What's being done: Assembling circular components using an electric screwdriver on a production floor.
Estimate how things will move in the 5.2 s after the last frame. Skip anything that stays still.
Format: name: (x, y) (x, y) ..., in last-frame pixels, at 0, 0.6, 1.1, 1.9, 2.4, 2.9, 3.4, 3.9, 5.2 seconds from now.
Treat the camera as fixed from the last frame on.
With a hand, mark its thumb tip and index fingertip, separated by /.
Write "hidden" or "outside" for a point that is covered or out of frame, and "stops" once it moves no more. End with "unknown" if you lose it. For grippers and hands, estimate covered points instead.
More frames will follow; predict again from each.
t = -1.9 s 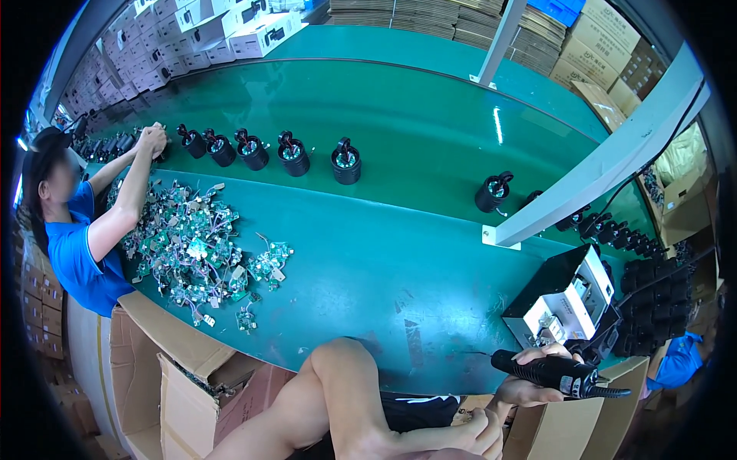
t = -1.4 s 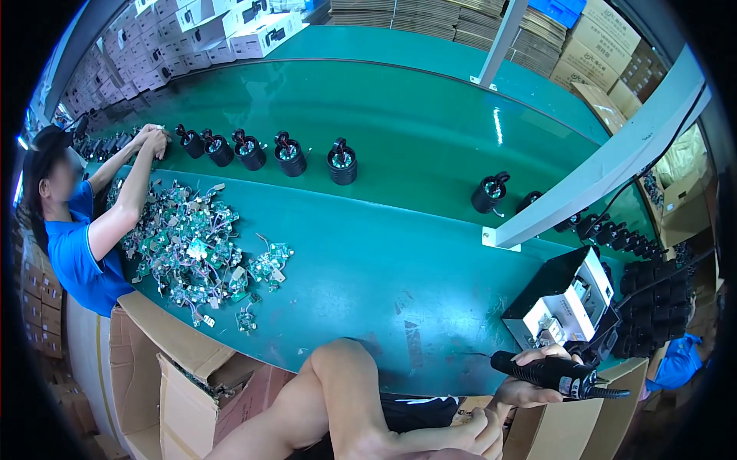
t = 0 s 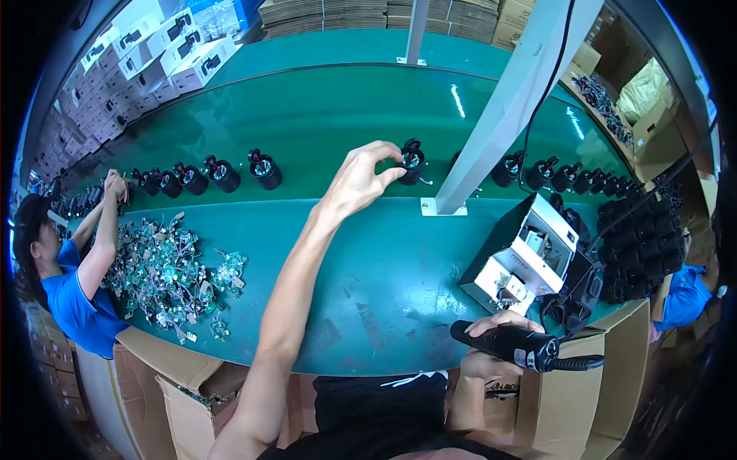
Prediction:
black electric screwdriver: (512, 344) (522, 341) (585, 340) (539, 354) (522, 359) (576, 313) (575, 319) (556, 340) (532, 324)
black cylindrical component: (410, 163) (411, 160) (432, 314) (438, 310) (438, 311) (445, 320) (452, 325) (451, 329) (344, 165)
left hand: (402, 183)/(399, 171) (407, 175)/(402, 164) (429, 334)/(424, 326) (439, 330)/(431, 322) (440, 329)/(432, 321) (443, 340)/(434, 332) (450, 344)/(442, 336) (447, 344)/(443, 336) (340, 168)/(333, 161)
right hand: (520, 378)/(539, 310) (543, 372)/(557, 308) (595, 398)/(641, 317) (573, 407)/(603, 320) (546, 417)/(582, 323) (607, 349)/(622, 273) (600, 369)/(627, 287) (597, 393)/(620, 299) (560, 352)/(566, 293)

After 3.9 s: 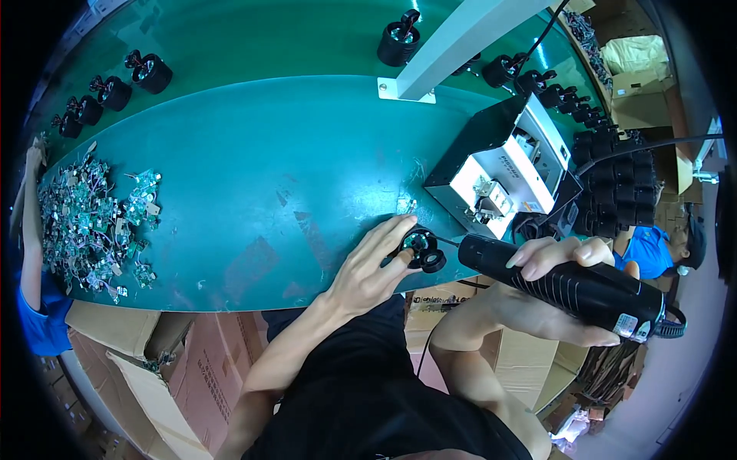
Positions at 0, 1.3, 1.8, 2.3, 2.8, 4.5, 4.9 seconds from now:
black electric screwdriver: (564, 285) (527, 254) (519, 282) (590, 255) (555, 284) (540, 298) (591, 303)
black cylindrical component: (421, 248) (277, 28) (264, 32) stops
black cylindrical component: (398, 43) (398, 43) (388, 37) (405, 199) (409, 215) stops
left hand: (412, 264)/(408, 255) (274, 42)/(265, 34) (386, 51)/(385, 38) (394, 225)/(394, 214) (404, 239)/(399, 230) stops
right hand: (604, 359)/(645, 256) (561, 297)/(566, 222) (525, 327)/(553, 245) (613, 324)/(642, 240) (594, 356)/(631, 260) (570, 373)/(614, 268) (602, 379)/(653, 294)

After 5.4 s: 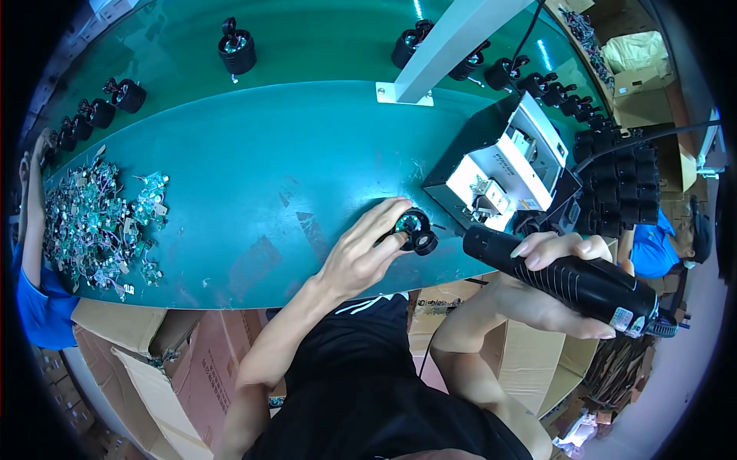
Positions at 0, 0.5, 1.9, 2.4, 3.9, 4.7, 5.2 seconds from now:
black electric screwdriver: (564, 279) (545, 265) (518, 262) (522, 263) (524, 278) (586, 264) (577, 272)
black cylindrical component: (412, 230) (409, 228) (283, 36) stops
black cylindrical component: (409, 47) (409, 47) (409, 47) (390, 32) (396, 213) (398, 214) (402, 231)
left hand: (402, 248)/(396, 241) (402, 249)/(398, 241) (347, 34)/(350, 21) (388, 57)/(383, 45) (396, 238)/(386, 225) (399, 239)/(390, 195) (394, 251)/(397, 203)
right hand: (603, 345)/(635, 245) (589, 344)/(628, 230) (542, 296)/(550, 220) (559, 322)/(577, 239) (572, 352)/(607, 243) (607, 336)/(641, 236) (609, 342)/(640, 242)

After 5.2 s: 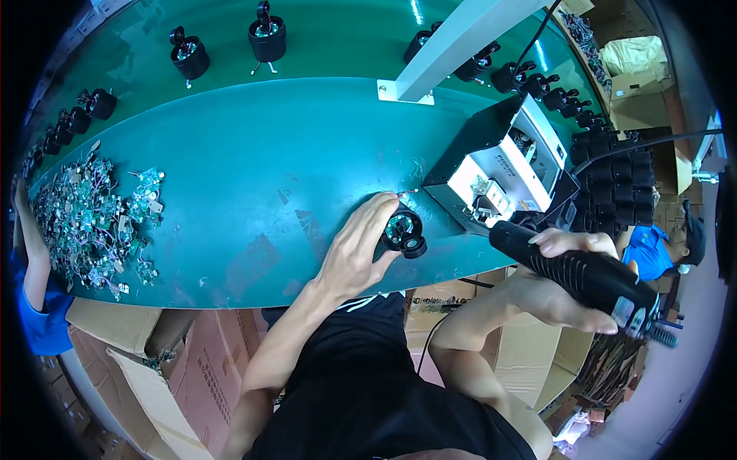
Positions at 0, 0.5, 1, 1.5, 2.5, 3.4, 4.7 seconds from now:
black electric screwdriver: (576, 274) (577, 252) (572, 287) (569, 269) (534, 291) (536, 302) (555, 288)
black cylindrical component: (403, 231) (401, 233) (402, 234) (403, 236) hidden (406, 234) (322, 108)
right hand: (607, 342)/(638, 246) (621, 309)/(632, 217) (606, 355)/(644, 266) (612, 335)/(635, 238) (560, 379)/(619, 269) (569, 389)/(625, 287) (580, 364)/(624, 279)

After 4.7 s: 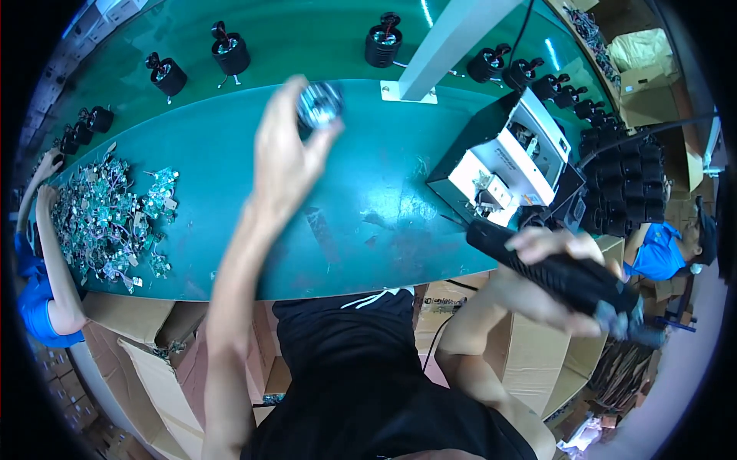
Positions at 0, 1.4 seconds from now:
black electric screwdriver: (555, 276) (619, 217)
black cylindrical component: (319, 106) (270, 44)
left hand: (334, 128)/(305, 88) (358, 66)/(344, 55)
right hand: (583, 357)/(627, 265) (658, 271)/(653, 217)

